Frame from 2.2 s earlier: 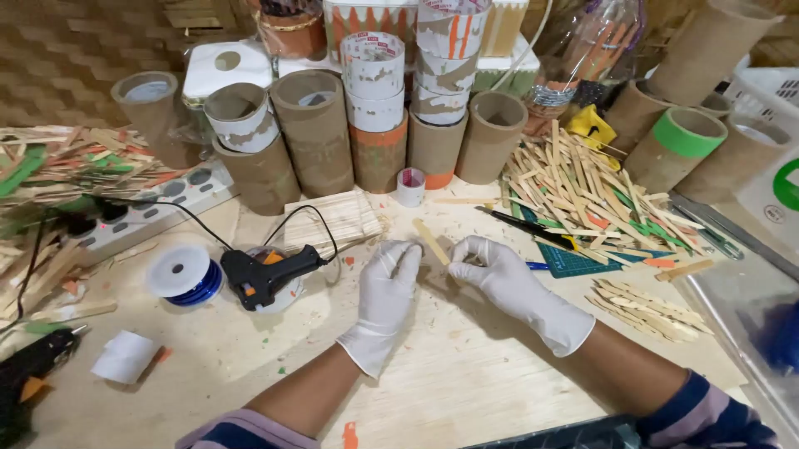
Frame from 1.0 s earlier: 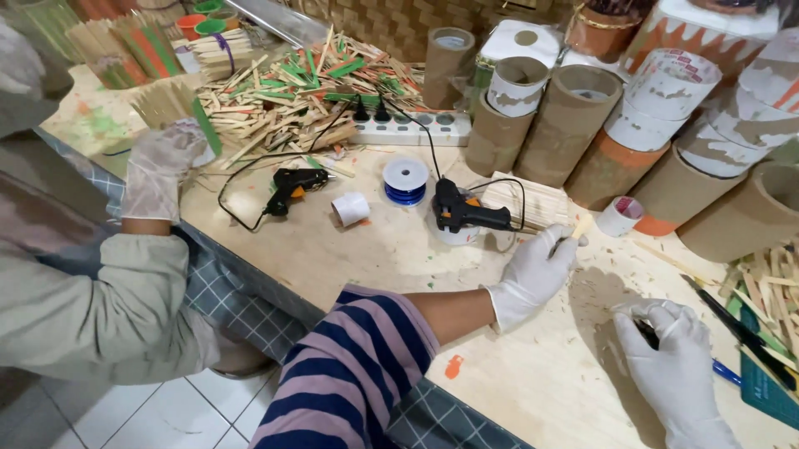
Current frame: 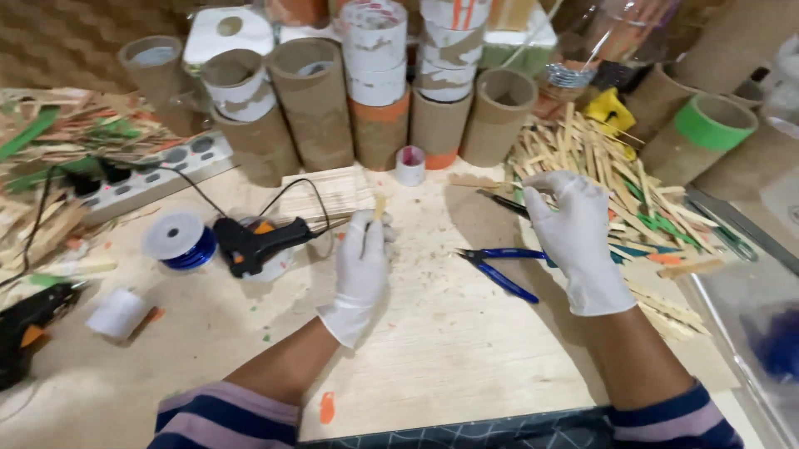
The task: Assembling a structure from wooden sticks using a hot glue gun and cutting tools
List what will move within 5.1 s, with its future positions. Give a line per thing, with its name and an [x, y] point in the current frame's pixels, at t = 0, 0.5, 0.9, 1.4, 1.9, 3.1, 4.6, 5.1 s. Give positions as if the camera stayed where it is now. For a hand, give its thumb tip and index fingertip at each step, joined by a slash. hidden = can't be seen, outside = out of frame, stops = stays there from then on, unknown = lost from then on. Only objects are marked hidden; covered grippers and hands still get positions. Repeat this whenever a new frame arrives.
flat wooden craft stick: [378, 210] [371, 211] [370, 211] [375, 232] [383, 235] [413, 242] [432, 266] [433, 265]
blue-handled flush cutters: [497, 266] [497, 266] [497, 266] [494, 262] [490, 230] [532, 211] [458, 249] [458, 251]
left hand: [377, 224]/[388, 225] [370, 221]/[381, 218] [367, 221]/[379, 215] [374, 218]/[380, 209] [382, 225]/[386, 215] [411, 250]/[413, 252] [437, 267]/[434, 248] [439, 267]/[436, 248]
right hand: [527, 191]/[525, 186] [556, 209]/[562, 209] [531, 217]/[538, 215] [505, 299]/[520, 250] [481, 250]/[486, 217] [501, 218]/[478, 207] [459, 261]/[448, 260] [462, 261]/[451, 258]

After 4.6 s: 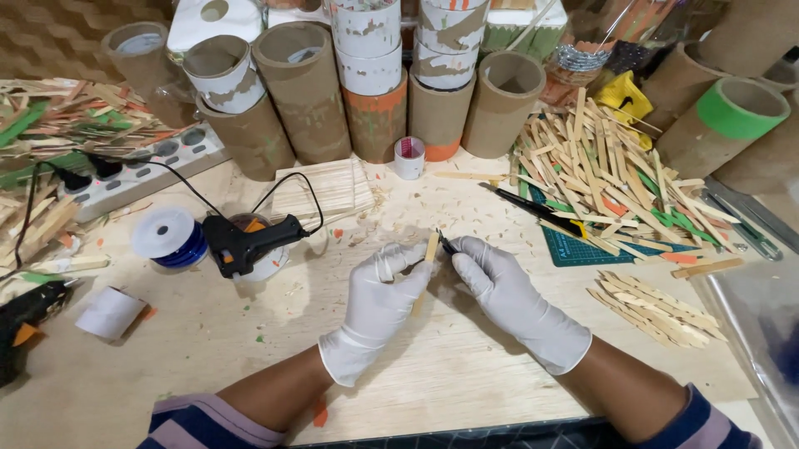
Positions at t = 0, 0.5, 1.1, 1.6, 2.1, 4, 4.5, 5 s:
flat wooden craft stick: [427, 264] [427, 264] [425, 262] [426, 263] [431, 265] hidden hidden [385, 259]
blue-handled flush cutters: [452, 251] [451, 251] [452, 252] [459, 255] [466, 256] [496, 219] [498, 226] [498, 226]
right hand: [456, 259]/[445, 258] [459, 259]/[448, 256] [457, 259]/[450, 256] [456, 259]/[454, 260] [457, 260]/[462, 258] [501, 208]/[507, 175] outside [760, 256]/[776, 255]

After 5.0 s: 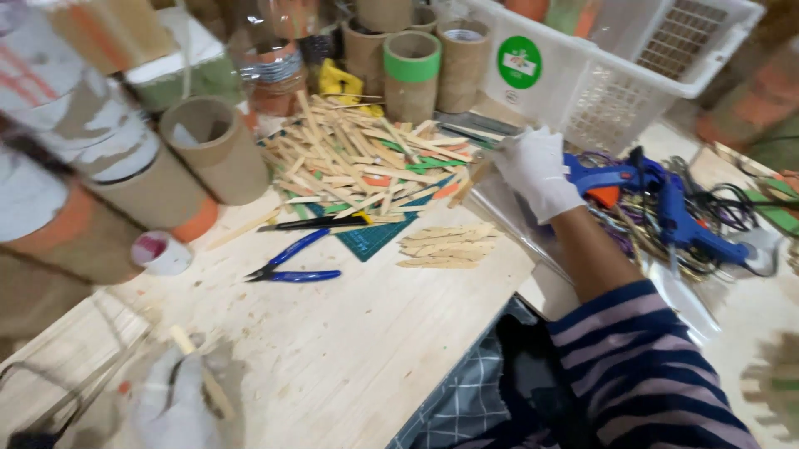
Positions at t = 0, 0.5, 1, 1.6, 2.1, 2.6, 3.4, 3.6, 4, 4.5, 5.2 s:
flat wooden craft stick: [202, 372] [215, 365] [216, 355] [223, 338] [216, 350] [225, 346] [261, 380] [265, 378] [271, 384] [288, 403] [278, 394]
black and yellow utility knife: [318, 223] [318, 223] [318, 210] [287, 159] hidden hidden [287, 308] [288, 313] [284, 318] [298, 321] [294, 266]
left hand: [213, 399]/[208, 387] [208, 345]/[202, 336] [209, 343]/[207, 335] [218, 328]/[211, 313] [206, 335]/[204, 320] [210, 326]/[204, 313] [246, 364]/[257, 357] [254, 362]/[263, 360] [259, 365]/[273, 361] [273, 376]/[289, 374] [269, 375]/[283, 374]
right hand: [497, 156]/[505, 150] [347, 233]/[339, 219] [345, 219]/[348, 205] [297, 194]/[298, 182] unknown

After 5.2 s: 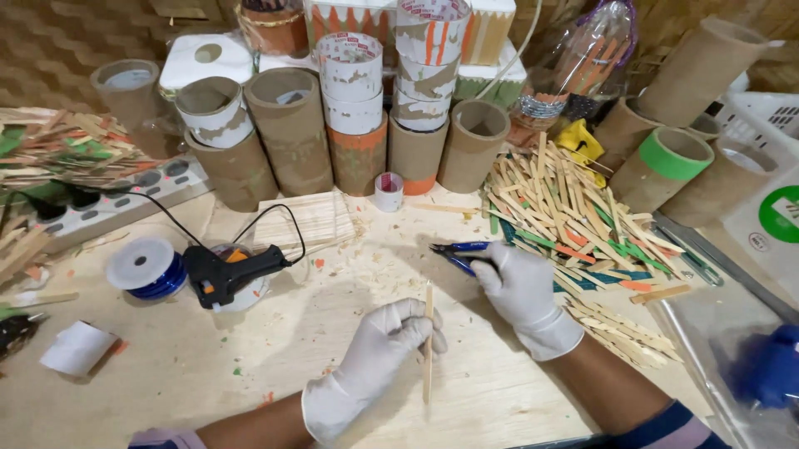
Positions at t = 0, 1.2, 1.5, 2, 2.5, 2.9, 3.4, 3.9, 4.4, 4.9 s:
flat wooden craft stick: [428, 342] [434, 364] [438, 362] [411, 298] [419, 305] [420, 337] [423, 349] [432, 374] [421, 305] [422, 350]
black and yellow utility knife: [481, 258] [459, 302] [471, 270] [475, 267] [448, 297] [447, 302] [449, 310] [482, 254] [451, 302] [450, 311]
left hand: [431, 323]/[439, 330] [441, 340]/[451, 348] [441, 342]/[447, 350] [409, 297]/[425, 311] [416, 303]/[431, 306] [422, 309]/[435, 325] [424, 318]/[429, 341] [435, 344]/[438, 372] [418, 310]/[429, 326] [422, 321]/[430, 346]
right hand: [473, 261]/[491, 269] [459, 299]/[472, 284] [469, 277]/[475, 266] [472, 269]/[486, 278] [447, 303]/[456, 296] [441, 306]/[460, 307] [444, 320]/[472, 308] [476, 259]/[488, 254] [450, 305]/[462, 307] [448, 318]/[460, 309]

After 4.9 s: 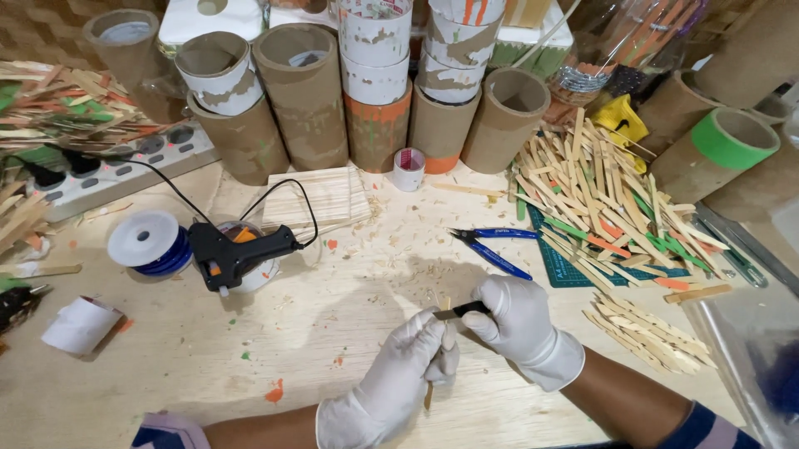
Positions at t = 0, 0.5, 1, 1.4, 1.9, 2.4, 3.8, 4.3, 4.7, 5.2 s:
flat wooden craft stick: [438, 349] [438, 357] [430, 332] [426, 321] [433, 335] [441, 362] [437, 302] [431, 352] [438, 360] [448, 309]
black and yellow utility knife: [469, 308] [473, 303] [493, 257] [480, 283] [466, 296] [468, 308] [473, 296] [468, 306] [481, 293] [507, 266]
left hand: [439, 318]/[447, 345] [442, 332]/[447, 359] [429, 300]/[458, 313] [436, 300]/[444, 302] [440, 308]/[451, 316] [445, 326]/[446, 346] [439, 308]/[452, 310] [442, 321]/[453, 334] [452, 338]/[461, 357] [444, 317]/[456, 323]
right hand: [469, 318]/[480, 305] [473, 298]/[493, 276] [490, 263]/[496, 255] [477, 287]/[491, 289] [460, 302]/[480, 295] [462, 316]/[485, 297] [468, 301]/[484, 299] [460, 311]/[489, 308] [478, 293]/[506, 287] [490, 269]/[497, 285]

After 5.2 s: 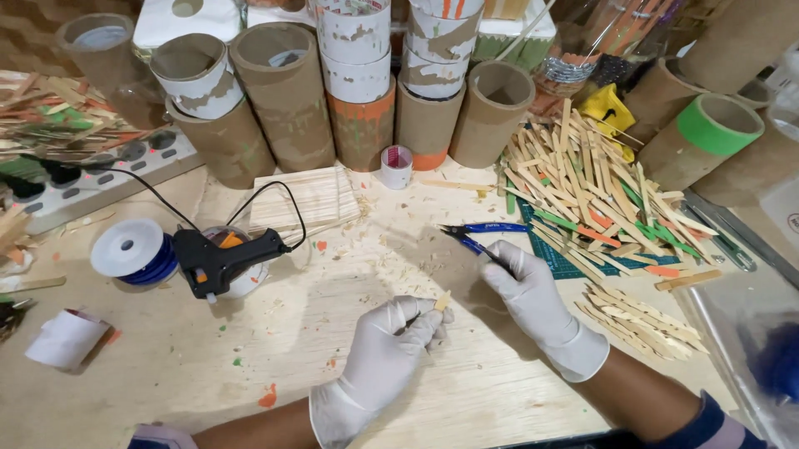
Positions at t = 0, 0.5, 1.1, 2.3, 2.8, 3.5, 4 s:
flat wooden craft stick: [439, 307] [430, 300] [426, 323] [435, 300] [441, 292] [421, 285] [438, 284]
black and yellow utility knife: [497, 261] [470, 288] [461, 302] [504, 263] [504, 288] [469, 361] [464, 282]
left hand: [436, 315]/[448, 320] [428, 308]/[439, 312] [428, 315]/[440, 334] [430, 308]/[440, 314] [437, 310]/[430, 277] [421, 276]/[421, 272] [432, 300]/[444, 305]
right hand: [481, 265]/[488, 281] [467, 293]/[479, 298] [453, 306]/[481, 304] [478, 266]/[488, 279] [464, 291]/[468, 286] [465, 319]/[432, 332] [468, 289]/[474, 290]

